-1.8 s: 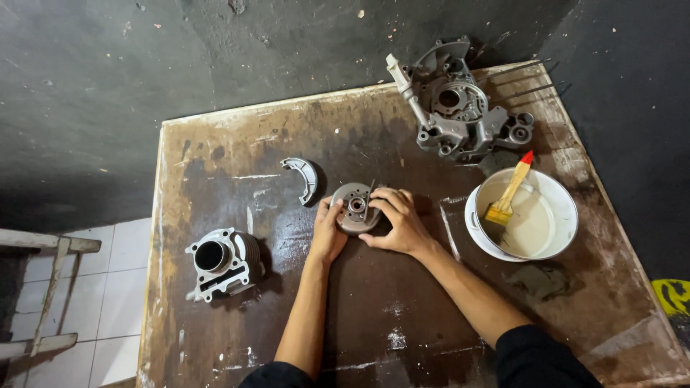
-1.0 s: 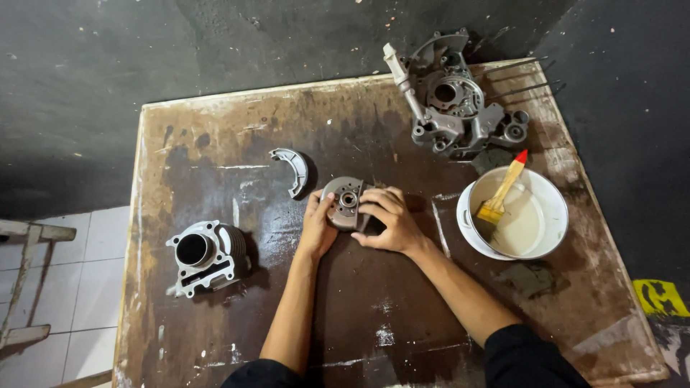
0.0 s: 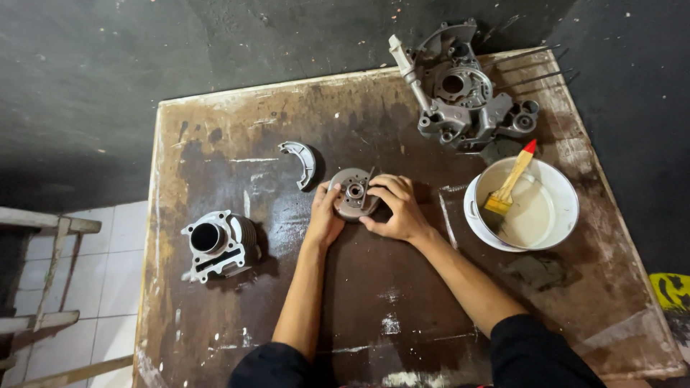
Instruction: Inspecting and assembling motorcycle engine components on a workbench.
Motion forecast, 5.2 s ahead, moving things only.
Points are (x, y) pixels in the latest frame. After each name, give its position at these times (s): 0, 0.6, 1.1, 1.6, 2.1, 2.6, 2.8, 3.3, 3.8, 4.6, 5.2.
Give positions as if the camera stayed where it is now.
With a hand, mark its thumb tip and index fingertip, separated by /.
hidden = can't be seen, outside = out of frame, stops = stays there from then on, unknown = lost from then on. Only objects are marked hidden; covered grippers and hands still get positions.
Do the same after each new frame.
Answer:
left hand: (336, 185)/(338, 185) (339, 182)/(341, 182) (339, 180)/(341, 181) (338, 181)/(341, 181) (339, 181)/(341, 181) (339, 181)/(341, 182) (339, 181)/(342, 183) (338, 181)/(342, 182) (339, 181)/(342, 182) (334, 187)/(345, 175) (346, 187)/(355, 170)
right hand: (364, 219)/(370, 194) (365, 222)/(371, 198) (365, 218)/(373, 188) (365, 220)/(370, 199) (366, 222)/(374, 198) (369, 209)/(375, 188) (369, 209)/(376, 186) (369, 218)/(372, 197) (371, 214)/(372, 197) (357, 224)/(354, 190) (360, 218)/(365, 186)

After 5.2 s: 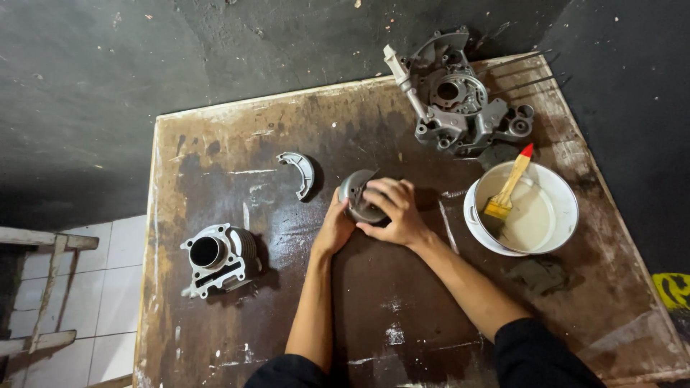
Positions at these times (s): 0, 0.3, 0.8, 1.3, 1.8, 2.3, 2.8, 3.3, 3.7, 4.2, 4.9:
dark folded sandpaper piece: (369, 191) (369, 189) (381, 186) (366, 190) (369, 192) (381, 187) (366, 188) (382, 187) (369, 189) (389, 182) (366, 189)
left hand: (346, 197)/(354, 180) (345, 196)/(359, 180) (345, 194)/(357, 181) (344, 194)/(358, 180) (346, 194)/(367, 195) (348, 197)/(365, 201) (348, 197)/(364, 200) (347, 195)/(364, 197) (347, 197)/(364, 199) (348, 196)/(365, 197) (349, 197)/(362, 194)

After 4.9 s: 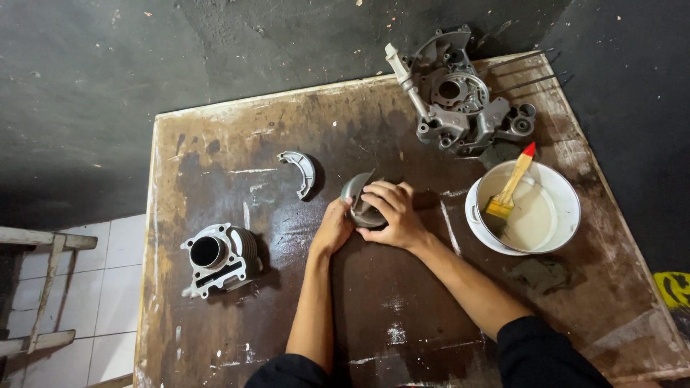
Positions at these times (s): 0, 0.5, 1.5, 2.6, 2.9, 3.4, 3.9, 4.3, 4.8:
dark folded sandpaper piece: (367, 189) (385, 184) (365, 188) (373, 187) (380, 184) (376, 185) (367, 188) stops
left hand: (348, 197)/(362, 193) (352, 202)/(362, 198) (359, 214)/(363, 196) (363, 217)/(362, 188) stops

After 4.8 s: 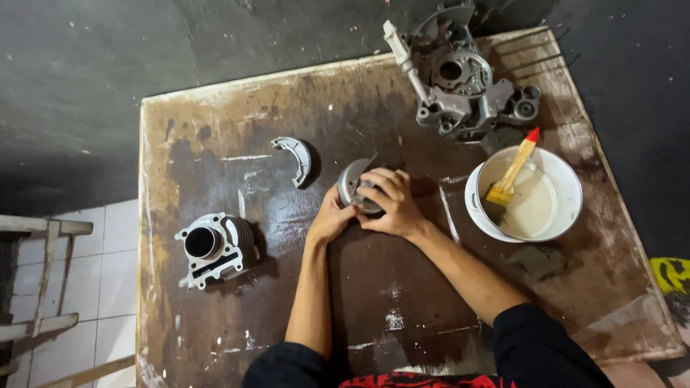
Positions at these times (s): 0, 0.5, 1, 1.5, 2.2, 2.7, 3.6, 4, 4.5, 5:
dark folded sandpaper piece: (368, 175) (374, 173) (367, 176) (378, 170) (382, 173) (372, 174) (379, 169) (380, 175) (369, 172) (374, 170)
right hand: (361, 216)/(359, 191) (359, 216)/(362, 174) (361, 216)/(359, 191) (359, 216)/(362, 174) (360, 215)/(366, 172) (361, 215)/(365, 191) (359, 216)/(365, 174) (361, 217)/(363, 183) (361, 217)/(359, 182) (362, 216)/(361, 188)

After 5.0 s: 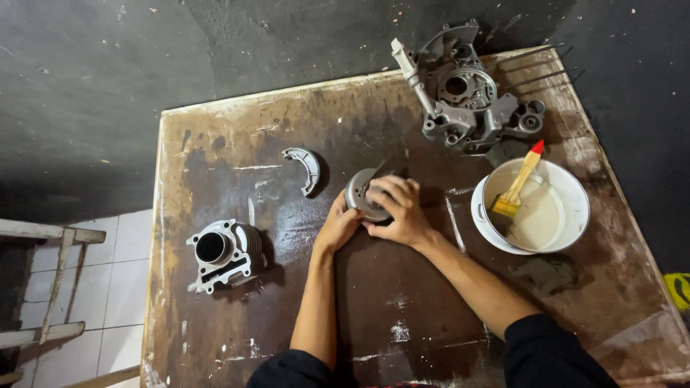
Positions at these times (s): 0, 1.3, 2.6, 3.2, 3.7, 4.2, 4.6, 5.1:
dark folded sandpaper piece: (382, 178) (372, 181) (395, 183) (380, 176) (390, 175) (388, 177) (392, 173) (383, 177)
left hand: (359, 212)/(363, 184) (363, 214)/(367, 183) (360, 202)/(361, 182) (366, 201)/(368, 189) (363, 197)/(363, 183) (357, 191)/(358, 179) (351, 188)/(357, 179) (350, 187)/(355, 178)
right hand: (368, 223)/(368, 195) (366, 229)/(366, 199) (367, 218)/(383, 178) (370, 219)/(375, 191) (373, 214)/(381, 181) (369, 218)/(375, 192) (370, 215)/(379, 181) (368, 222)/(373, 193)

